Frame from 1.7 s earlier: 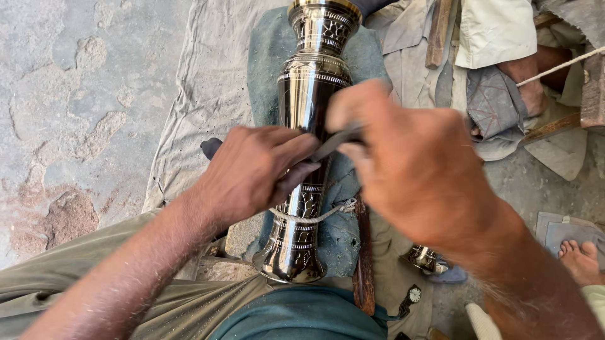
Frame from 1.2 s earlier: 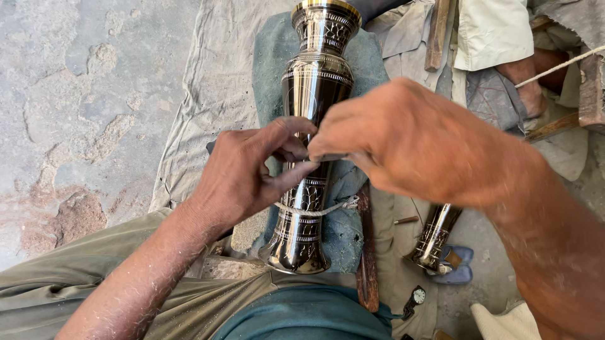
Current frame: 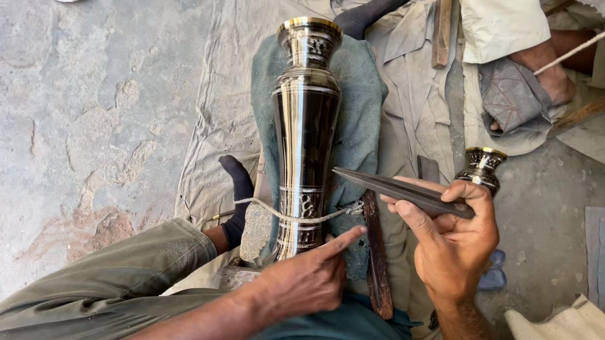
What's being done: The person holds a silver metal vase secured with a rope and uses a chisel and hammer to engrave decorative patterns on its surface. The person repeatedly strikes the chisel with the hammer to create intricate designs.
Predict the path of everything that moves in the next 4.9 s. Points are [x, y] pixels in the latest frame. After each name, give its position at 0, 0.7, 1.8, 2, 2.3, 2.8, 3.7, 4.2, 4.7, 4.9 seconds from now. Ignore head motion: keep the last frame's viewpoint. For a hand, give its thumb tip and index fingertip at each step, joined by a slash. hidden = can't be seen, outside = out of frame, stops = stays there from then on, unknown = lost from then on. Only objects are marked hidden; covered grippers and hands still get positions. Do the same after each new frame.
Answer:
dark metal divider compass: [405, 192] [344, 151] [372, 171] [315, 157] [318, 164] [288, 149] [334, 159] [333, 157] [306, 152] [325, 137]
left hand: [315, 279]/[315, 267] [310, 172]/[313, 143] [323, 160]/[339, 153] [312, 175]/[302, 166] [304, 178]/[298, 158] [296, 171]/[286, 151] [308, 170]/[321, 148] [307, 171]/[318, 152] [298, 177]/[298, 159] [309, 164]/[310, 152]
right hand: [410, 202]/[443, 192] [337, 153]/[352, 123] [357, 168]/[361, 136] [337, 140]/[321, 142] [342, 183]/[331, 183] [299, 145]/[272, 152] [338, 176]/[319, 149] [338, 175]/[323, 149] [324, 154]/[305, 149] [313, 136]/[303, 128]

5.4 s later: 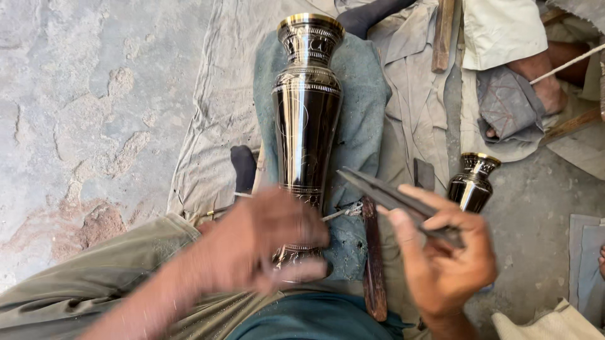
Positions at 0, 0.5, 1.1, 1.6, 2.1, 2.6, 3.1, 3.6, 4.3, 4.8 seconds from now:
large engraved silver vase: [304, 149] [316, 152] [316, 153] [316, 151] [316, 152] [317, 154] [315, 156] [317, 153] [310, 156] [283, 148]
dark metal divider compass: [399, 202] [406, 157] [375, 107] [377, 106] [381, 108] [352, 102] [355, 116] [362, 107] [403, 167] [392, 174]
left hand: [328, 264]/[329, 240] [324, 292]/[320, 285] [346, 126]/[352, 102] [343, 130]/[352, 104] [349, 126]/[362, 106] [337, 134]/[333, 121] [328, 134]/[323, 102] [331, 108]/[334, 82] [318, 288]/[314, 269] [277, 271]/[284, 251]
right hand: [402, 214]/[426, 215] [419, 154]/[446, 133] [368, 107]/[387, 71] [372, 107]/[389, 73] [374, 109]/[392, 77] [363, 102]/[368, 86] [366, 112]/[339, 120] [356, 93]/[343, 86] [425, 182]/[434, 182] [412, 185]/[416, 186]

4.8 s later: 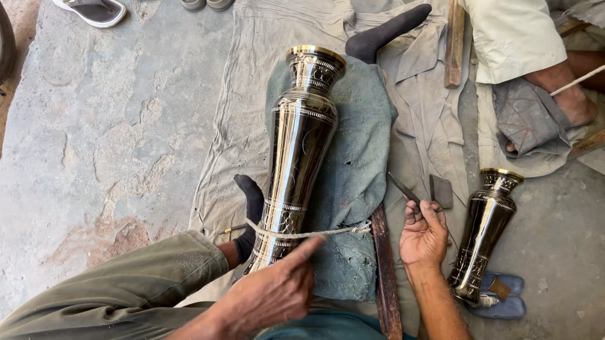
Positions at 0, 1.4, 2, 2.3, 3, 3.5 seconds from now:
large engraved silver vase: [295, 168] [309, 179] [310, 180] [307, 180] [309, 180] [321, 182]
dark metal divider compass: [406, 191] [359, 133] [328, 109] [325, 108] [325, 107] [376, 146]
left hand: [289, 288]/[297, 269] [311, 174]/[308, 148] [320, 144]/[322, 122] [317, 144]/[320, 120] [321, 145]/[320, 124] [336, 142]/[352, 141]
right hand: [428, 202]/[432, 204] [361, 131]/[374, 101] [309, 120]/[306, 80] [307, 119]/[304, 79] [306, 120]/[300, 79] [353, 163]/[356, 121]

